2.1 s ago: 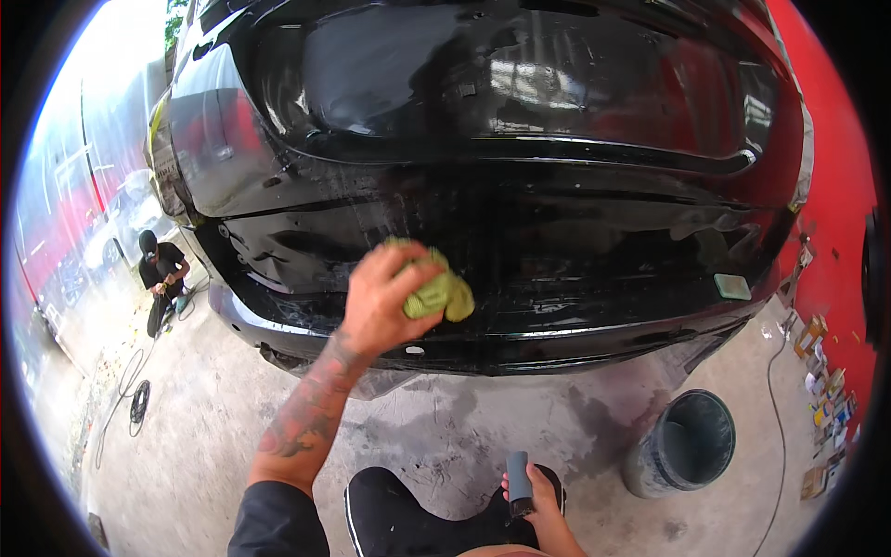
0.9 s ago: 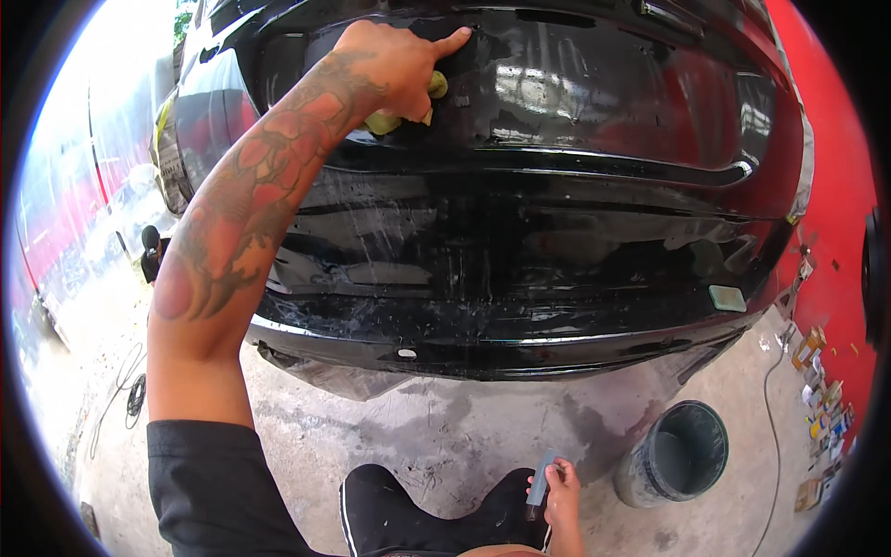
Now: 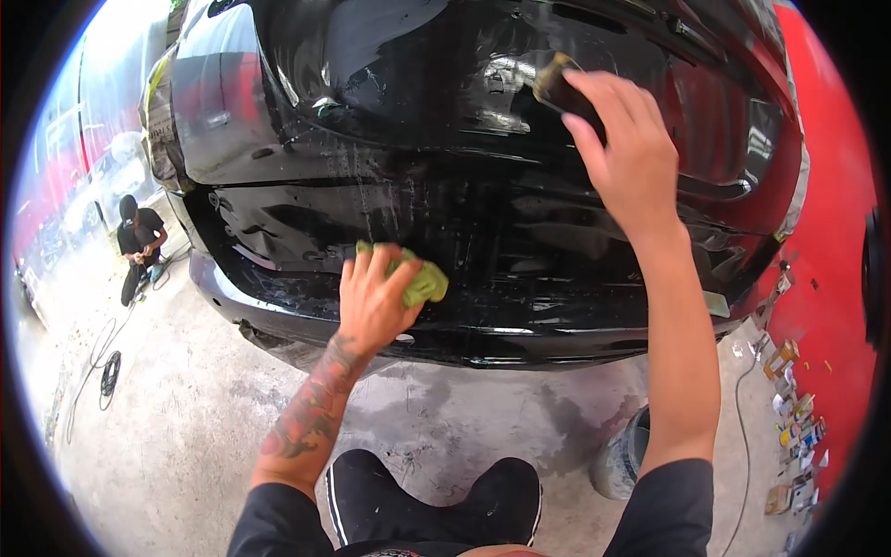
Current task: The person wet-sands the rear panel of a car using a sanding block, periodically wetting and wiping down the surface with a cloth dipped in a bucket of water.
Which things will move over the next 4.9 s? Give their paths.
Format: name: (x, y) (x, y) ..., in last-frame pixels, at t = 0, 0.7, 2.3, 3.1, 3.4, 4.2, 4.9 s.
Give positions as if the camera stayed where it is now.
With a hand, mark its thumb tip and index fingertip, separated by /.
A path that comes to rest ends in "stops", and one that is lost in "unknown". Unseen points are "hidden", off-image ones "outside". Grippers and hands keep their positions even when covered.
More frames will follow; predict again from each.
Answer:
sanding block with grey sandpaper: (564, 89) (515, 26) (489, 37) (517, 59) (526, 47) (525, 25) (521, 54)
left hand: (411, 290)/(416, 259) (409, 301)/(406, 270) stops
right hand: (575, 122)/(575, 83) (520, 46)/(515, 19) (513, 58)/(501, 31) (522, 60)/(507, 34) (532, 61)/(523, 36) (532, 39)/(526, 15) (532, 63)/(515, 37)

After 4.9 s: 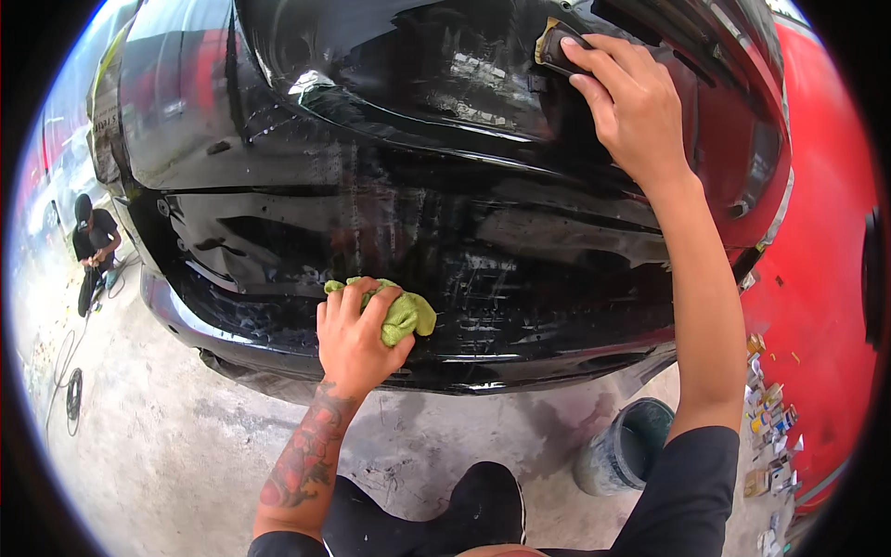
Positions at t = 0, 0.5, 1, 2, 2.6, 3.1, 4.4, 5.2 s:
green cloth: (397, 311) (398, 310) (396, 312) (400, 311) (396, 311) (429, 273) (424, 81) (449, 202)
sanding block with grey sandpaper: (562, 49) (515, 10) (540, 24) (555, 6) (575, 63) (501, 501) (491, 482) (501, 481)
left hand: (397, 325)/(395, 289) (397, 324)/(395, 286) (394, 325)/(392, 289) (396, 326)/(394, 290) (410, 324)/(398, 289) (415, 276)/(433, 229) (474, 67)/(508, 4) (429, 227)/(459, 158)
right hand: (571, 61)/(559, 28) (541, 36)/(532, 6) (559, 51)/(554, 21) (568, 32)/(568, 1) (599, 92)/(591, 59) (518, 478)/(514, 467) (507, 462)/(487, 460) (514, 462)/(494, 461)

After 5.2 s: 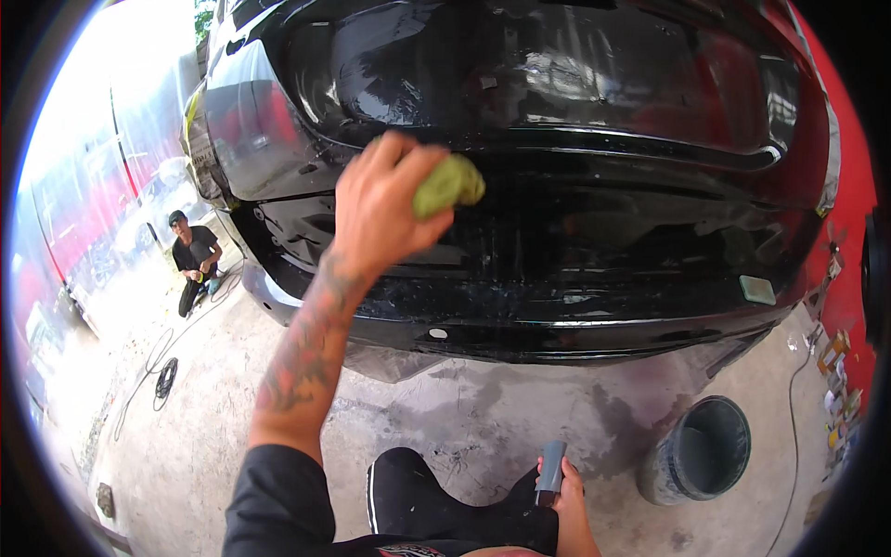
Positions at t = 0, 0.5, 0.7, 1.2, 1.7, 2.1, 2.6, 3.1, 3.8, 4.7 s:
green cloth: (447, 185) (418, 269) (421, 271) (438, 341) (496, 459) (506, 458) (483, 462) (482, 463) stops
sanding block with grey sandpaper: (551, 472) (547, 458) (522, 455) (499, 466) (518, 487) (520, 488) (510, 476) (509, 480) (508, 478) (501, 477)
left hand: (438, 207)/(445, 151) (420, 281)/(406, 254) (423, 283)/(409, 254) (443, 358)/(424, 323) (499, 442)/(493, 433) (506, 451)/(506, 447) (498, 456)/(483, 433) (494, 452)/(484, 439) (489, 459)/(484, 440) (481, 456)/(474, 439)
right hand: (567, 453)/(549, 451) (556, 442)/(545, 440) (531, 437)/(519, 439) (505, 444)/(497, 444) (509, 443)/(498, 445) (520, 441)/(507, 441) (510, 446)/(504, 447) (503, 449)/(494, 447) (505, 448)/(495, 446) (494, 449)/(489, 447)

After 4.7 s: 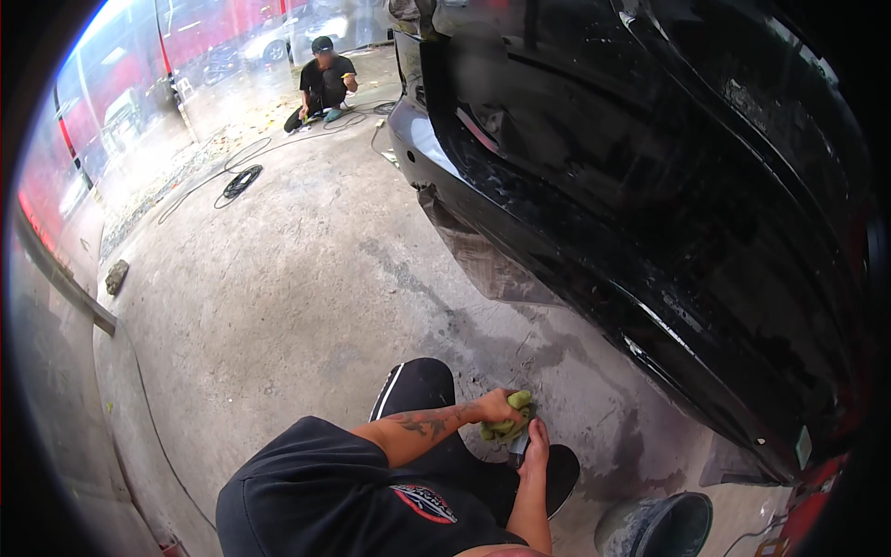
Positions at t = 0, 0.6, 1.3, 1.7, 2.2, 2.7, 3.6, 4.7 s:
green cloth: (510, 418) (514, 415) (798, 80) (821, 105) (653, 245) (601, 229) (603, 233) (620, 235)
sanding block with grey sandpaper: (521, 444) (519, 446) (521, 430) (525, 431) (531, 434) (812, 335) (827, 125) (838, 148)
right hand: (534, 416)/(529, 410) (535, 417)/(533, 411) (535, 414)/(531, 410) (539, 418)/(537, 412) (547, 422)/(549, 416) (793, 343)/(827, 320) (827, 140)/(831, 112) unknown

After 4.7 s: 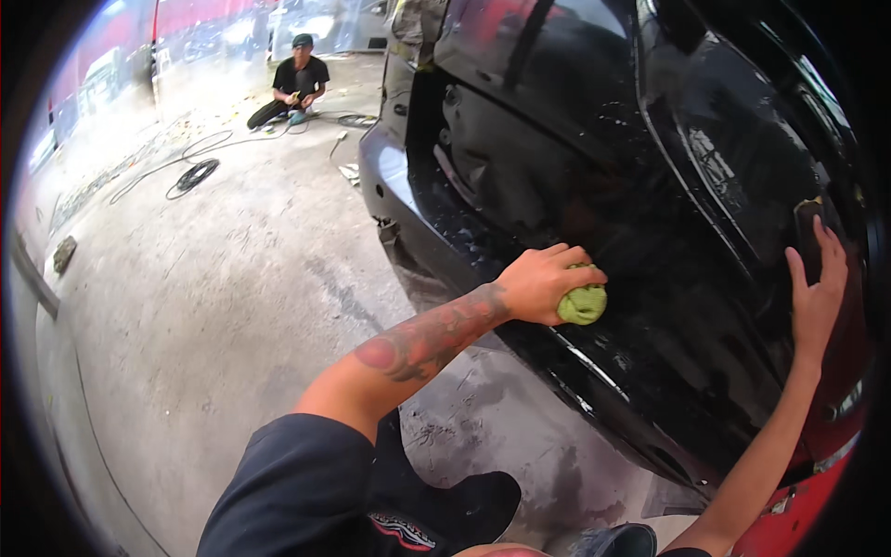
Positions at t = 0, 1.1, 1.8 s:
sanding block with grey sandpaper: (809, 237) (650, 386) (626, 369)
right hand: (802, 248)/(819, 214) (667, 381)/(668, 355) (640, 353)/(637, 329)

